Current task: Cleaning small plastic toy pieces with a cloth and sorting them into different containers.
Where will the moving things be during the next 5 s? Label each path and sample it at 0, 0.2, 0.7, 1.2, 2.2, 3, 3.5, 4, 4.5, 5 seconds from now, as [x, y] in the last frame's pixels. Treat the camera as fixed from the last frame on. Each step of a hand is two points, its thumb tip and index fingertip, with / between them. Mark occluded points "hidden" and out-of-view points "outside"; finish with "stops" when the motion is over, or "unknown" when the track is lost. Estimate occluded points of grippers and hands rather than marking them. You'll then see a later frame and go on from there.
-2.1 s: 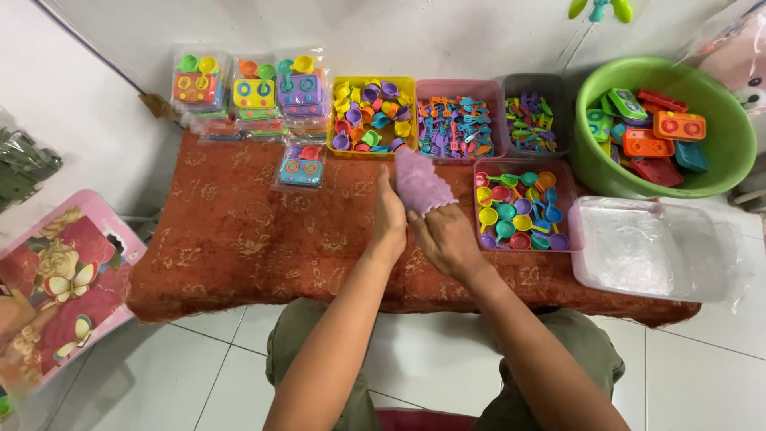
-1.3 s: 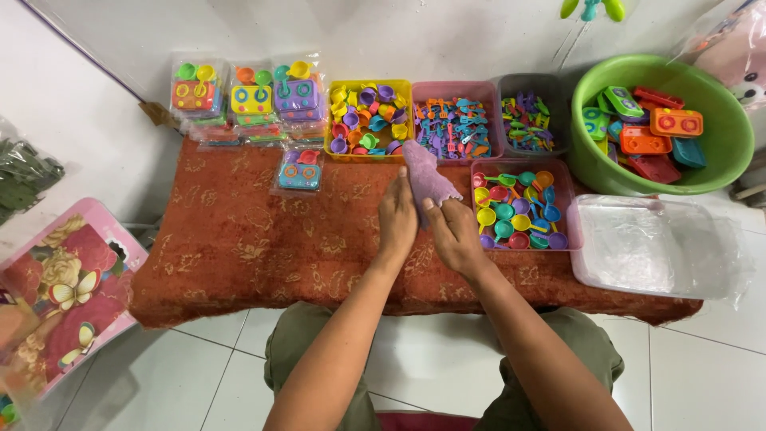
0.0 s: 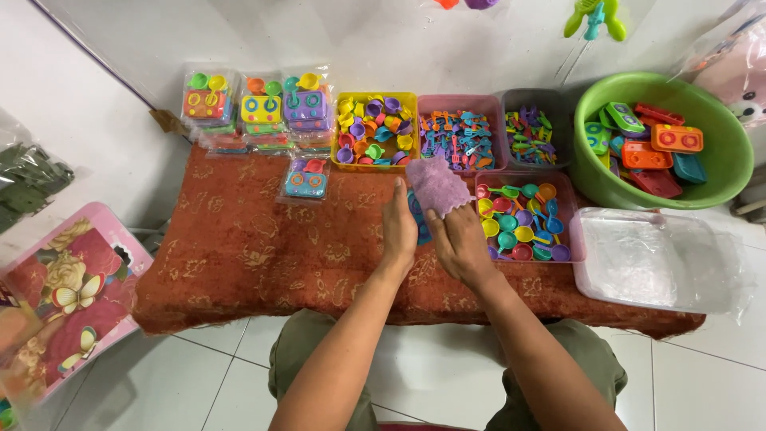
blue toy stove: [418, 217] [423, 230] [420, 196] [414, 200] [423, 209] [414, 208] [410, 208] [403, 208] [405, 207] [412, 211]
left hand: [403, 177]/[426, 204] [405, 178]/[426, 207] [418, 189]/[432, 184] [412, 178]/[428, 163] [412, 176]/[442, 175] [401, 189]/[435, 189] [397, 188]/[422, 191] [390, 174]/[396, 174] [399, 166]/[411, 169] [400, 165]/[411, 166]
right hand: [424, 209]/[432, 223] [426, 225]/[434, 233] [435, 219]/[437, 246] [433, 229]/[426, 233] [434, 210]/[430, 196] [428, 220]/[426, 209] [431, 218]/[429, 209] [420, 228]/[416, 207] stops

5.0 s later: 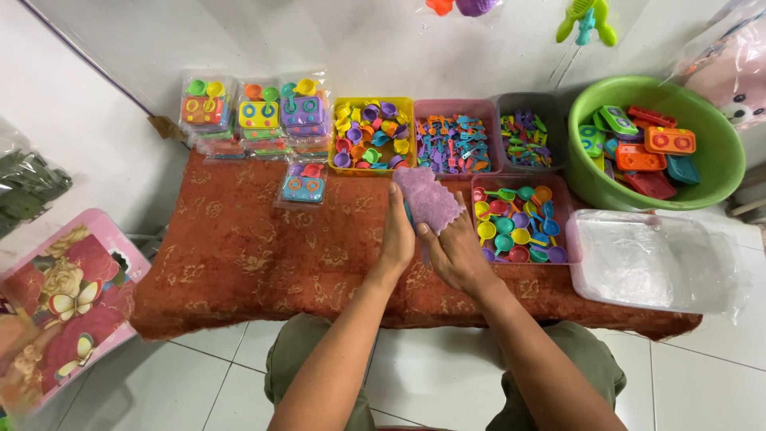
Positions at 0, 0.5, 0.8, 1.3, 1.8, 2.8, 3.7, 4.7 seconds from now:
purple cleaning cloth: [427, 199] [428, 201] [431, 199] [436, 193] [440, 193] [447, 184] [461, 194] [460, 189]
blue toy stove: [408, 213] [409, 213] [410, 213] [409, 213] [414, 214] [433, 222] [439, 200] [435, 199]
left hand: [396, 168]/[408, 169] [404, 182]/[417, 179] [404, 183]/[430, 183] [396, 178]/[417, 182] [403, 189]/[430, 210] [446, 200]/[440, 174] [453, 217]/[439, 179] [442, 218]/[435, 171]
right hand: [421, 227]/[417, 205] [422, 230]/[414, 204] [423, 225]/[417, 201] [430, 223]/[428, 209] [431, 221]/[430, 210] [443, 210]/[439, 235] [472, 191]/[461, 219] [428, 196]/[427, 153]

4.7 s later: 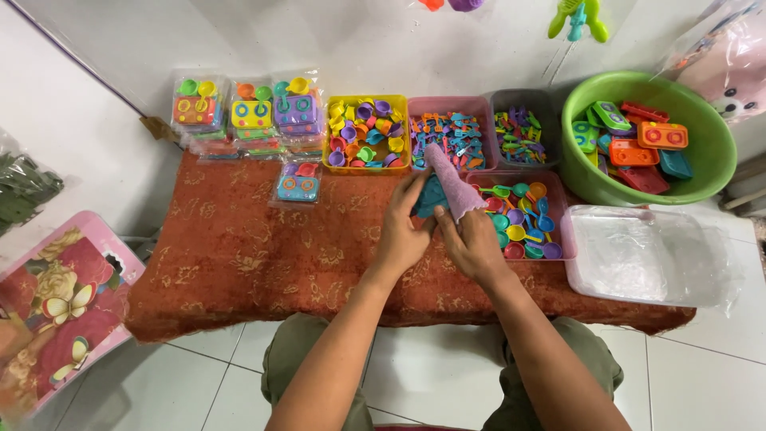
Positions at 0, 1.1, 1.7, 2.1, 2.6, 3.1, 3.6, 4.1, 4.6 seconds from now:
purple cleaning cloth: [454, 186] [435, 192] [414, 203] [425, 196] [435, 188] [442, 188] [439, 190] [423, 199] [423, 200]
blue toy stove: [430, 196] [410, 209] [385, 205] [399, 207] [408, 208] [412, 207] [407, 207] [394, 204] [401, 213]
left hand: [437, 215]/[429, 168] [407, 177]/[421, 176] [382, 177]/[401, 180] [387, 180]/[404, 182] [387, 183]/[422, 177] [382, 178]/[421, 171] [385, 180]/[419, 175] [372, 176]/[401, 174] [396, 177]/[407, 174]
right hand: [421, 193]/[420, 150] [421, 217]/[422, 193] [409, 236]/[402, 222] [413, 224]/[410, 209] [424, 216]/[419, 203] [434, 216]/[438, 232] [421, 212]/[432, 231] [411, 223]/[412, 225] [412, 228]/[409, 217]

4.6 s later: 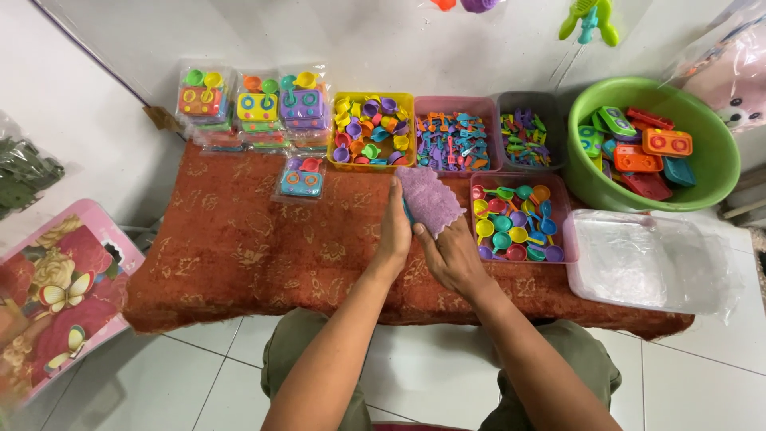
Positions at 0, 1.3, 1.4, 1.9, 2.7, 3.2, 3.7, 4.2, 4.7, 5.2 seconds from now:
purple cleaning cloth: [430, 199] [429, 195] [432, 194] [444, 190] [441, 204] [441, 189] [449, 185] [454, 184] [430, 186] [439, 191]
blue toy stove: [407, 211] [394, 198] [395, 197] [408, 199] [398, 189] [411, 189] [415, 194] [426, 211] [418, 217] [434, 212]
left hand: [404, 174]/[414, 172] [359, 171]/[391, 174] [364, 169]/[396, 172] [373, 173]/[410, 169] [374, 164]/[396, 167] [402, 177]/[422, 180] [404, 186]/[425, 180] [418, 200]/[433, 200] [418, 198]/[433, 205] [427, 195]/[431, 188]
right hand: [417, 226]/[414, 215] [416, 215]/[411, 210] [422, 214]/[418, 212] [436, 202]/[432, 203] [457, 182]/[436, 209] [423, 213]/[421, 207] [428, 208]/[426, 209] [437, 207]/[439, 200] [428, 215]/[424, 208] [451, 204]/[441, 199]

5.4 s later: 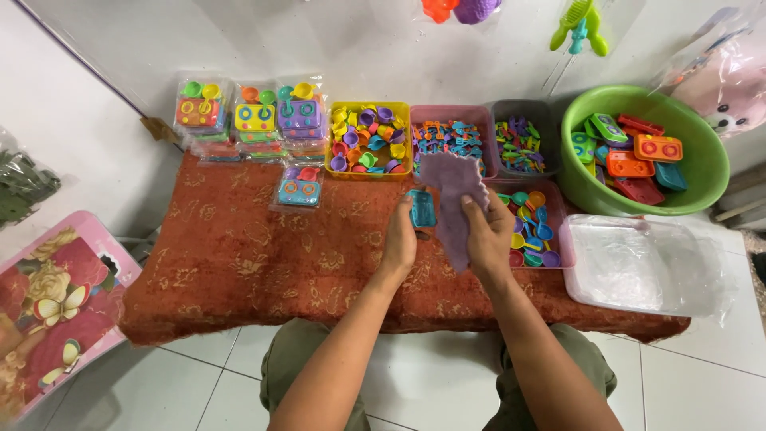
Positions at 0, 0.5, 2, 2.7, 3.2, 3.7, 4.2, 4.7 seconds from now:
purple cleaning cloth: [454, 198] [432, 197] [433, 202] [433, 206] [432, 213] [435, 219] [438, 224] [437, 216]
left hand: [410, 196]/[414, 191] [416, 201]/[419, 197] [418, 195]/[429, 194] [416, 186]/[435, 196] [422, 188]/[444, 207] [425, 181]/[450, 223] [419, 194]/[436, 235] [412, 196]/[437, 189]
right hand: [462, 200]/[457, 200] [426, 220]/[422, 215] [423, 222]/[423, 224] [428, 223]/[438, 222] [422, 221]/[430, 216] [424, 218]/[443, 174] [426, 219]/[436, 223] [433, 219]/[434, 210]

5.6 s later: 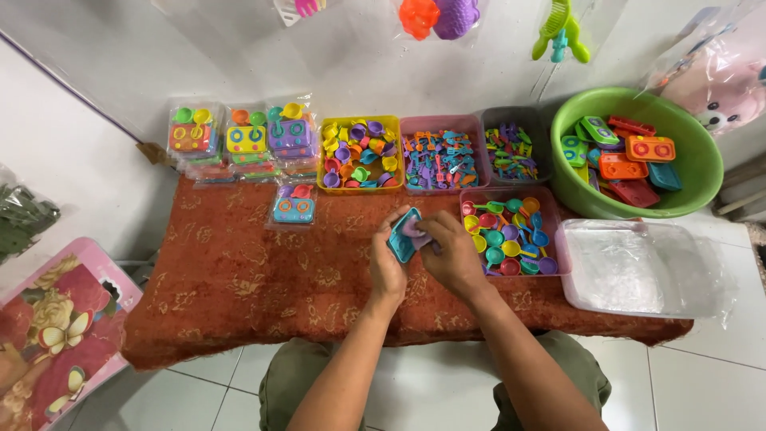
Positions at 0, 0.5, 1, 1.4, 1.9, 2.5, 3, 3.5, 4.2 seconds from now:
purple cleaning cloth: [416, 231] [413, 225] [429, 224] [421, 233] [417, 241] [404, 252] [424, 246] [414, 268] [421, 252]
left hand: [386, 228]/[402, 208] [388, 226]/[406, 206] [386, 220]/[405, 205] [389, 218]/[411, 209] [380, 217]/[407, 203] [371, 219]/[401, 207] [370, 217]/[400, 206] [378, 228]/[403, 212] [391, 223]/[417, 218]
right hand: [428, 242]/[414, 230] [425, 234]/[411, 231] [443, 231]/[427, 220] [435, 233]/[416, 226] [427, 245]/[409, 237] [420, 251]/[402, 252] [439, 236]/[421, 231] [415, 249]/[405, 246] [422, 234]/[418, 228]

